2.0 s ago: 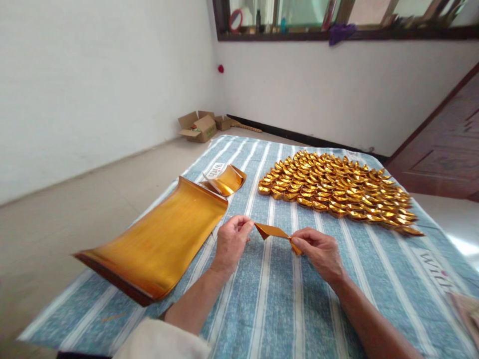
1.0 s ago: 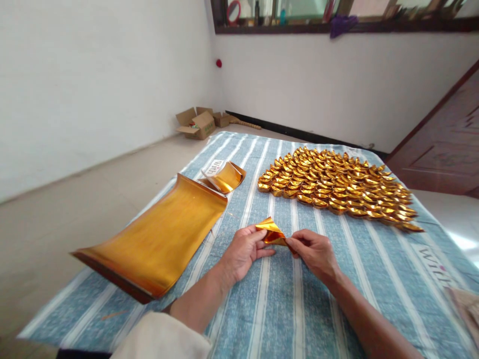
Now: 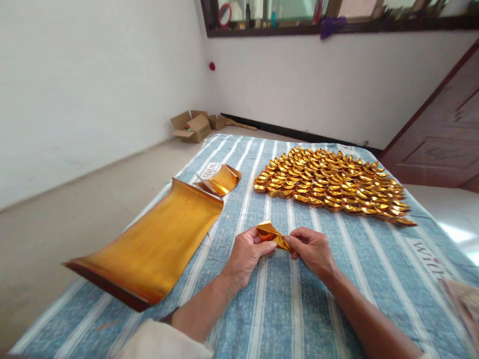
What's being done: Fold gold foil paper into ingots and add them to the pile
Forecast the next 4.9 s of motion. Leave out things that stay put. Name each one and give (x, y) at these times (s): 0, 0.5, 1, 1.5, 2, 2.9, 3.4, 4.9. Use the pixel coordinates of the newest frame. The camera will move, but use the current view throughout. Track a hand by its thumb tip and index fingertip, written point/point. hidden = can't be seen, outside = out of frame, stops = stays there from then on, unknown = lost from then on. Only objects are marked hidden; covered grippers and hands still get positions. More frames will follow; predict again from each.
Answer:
left hand: (279, 245)/(276, 232) (277, 243)/(276, 236) (279, 242)/(277, 233) (283, 246)/(279, 233) (285, 248)/(280, 233) (278, 240)/(274, 230) (277, 238)/(272, 229) (274, 236)/(272, 229)
right hand: (284, 236)/(287, 245) (282, 239)/(286, 247) (284, 239)/(286, 246) (284, 237)/(287, 245) (285, 236)/(289, 244) (287, 234)/(287, 228) (283, 236)/(284, 239) (283, 237)/(283, 242)

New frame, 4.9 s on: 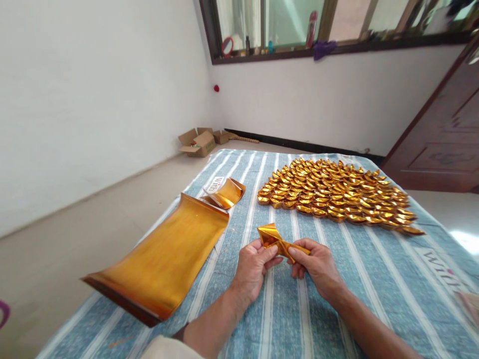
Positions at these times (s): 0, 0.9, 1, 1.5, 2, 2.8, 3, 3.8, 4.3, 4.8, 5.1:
small folded gold foil piece: (278, 241) (277, 243) (276, 243) (276, 242) (275, 243) (286, 250) (288, 252) (291, 253) (290, 253) (286, 249) (286, 248)
left hand: (280, 247)/(278, 241) (279, 248)/(278, 242) (278, 248)/(278, 243) (277, 248)/(277, 241) (268, 240)/(274, 240) (271, 244)/(274, 245) (277, 254)/(278, 249) (280, 266)/(283, 259) (279, 264)/(285, 266) (277, 256)/(280, 260) (275, 255)/(275, 259)
right hand: (289, 248)/(290, 253) (287, 250)/(289, 257) (286, 251)/(289, 258) (286, 253)/(288, 257) (288, 255)/(289, 255) (302, 242)/(304, 247) (299, 244)/(302, 248) (300, 245)/(301, 247) (301, 248)/(302, 249) (291, 258)/(287, 259) (288, 258)/(287, 266)

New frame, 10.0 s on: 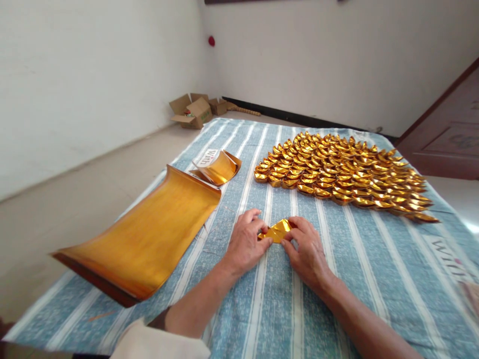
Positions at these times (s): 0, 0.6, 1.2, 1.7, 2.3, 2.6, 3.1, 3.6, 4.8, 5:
left hand: (268, 240)/(268, 236) (256, 238)/(256, 236) (274, 239)/(267, 228) (268, 238)/(264, 222) (269, 238)/(264, 222) (264, 236)/(262, 222) (247, 232)/(249, 217) (272, 236)/(279, 241) (281, 233)/(285, 226) (279, 234)/(286, 225)
right hand: (284, 239)/(285, 244) (284, 239)/(285, 244) (283, 238)/(285, 242) (286, 239)/(285, 242) (280, 238)/(286, 242) (287, 239)/(286, 238) (287, 237)/(284, 223) (290, 234)/(291, 214) (300, 226)/(294, 233) (298, 226)/(293, 231)

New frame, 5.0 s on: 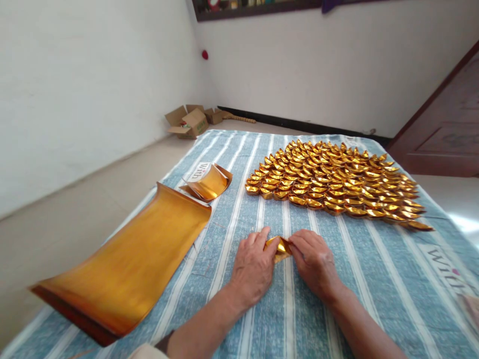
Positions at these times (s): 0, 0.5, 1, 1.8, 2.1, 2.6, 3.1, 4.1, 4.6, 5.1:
right hand: (291, 242)/(287, 248) (293, 244)/(285, 247) (295, 245)/(287, 252) (295, 248)/(289, 255) (293, 248)/(288, 254) (292, 249)/(288, 253) (292, 248)/(288, 253) (295, 255)/(286, 253) (293, 247)/(287, 244) (294, 251)/(287, 244)

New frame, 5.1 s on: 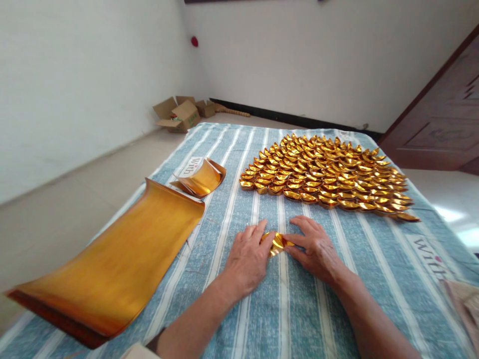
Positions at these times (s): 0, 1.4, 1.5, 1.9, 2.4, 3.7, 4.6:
left hand: (265, 247)/(275, 234) (278, 253)/(287, 243) (278, 253)/(287, 243) (279, 253)/(287, 245) (277, 255)/(287, 245) (281, 252)/(288, 244) (266, 246)/(269, 228)
right hand: (288, 245)/(282, 239) (286, 255)/(286, 239) (286, 254)/(287, 239) (288, 252)/(291, 241) (285, 253)/(290, 239) (287, 248)/(284, 236) (289, 244)/(290, 245)

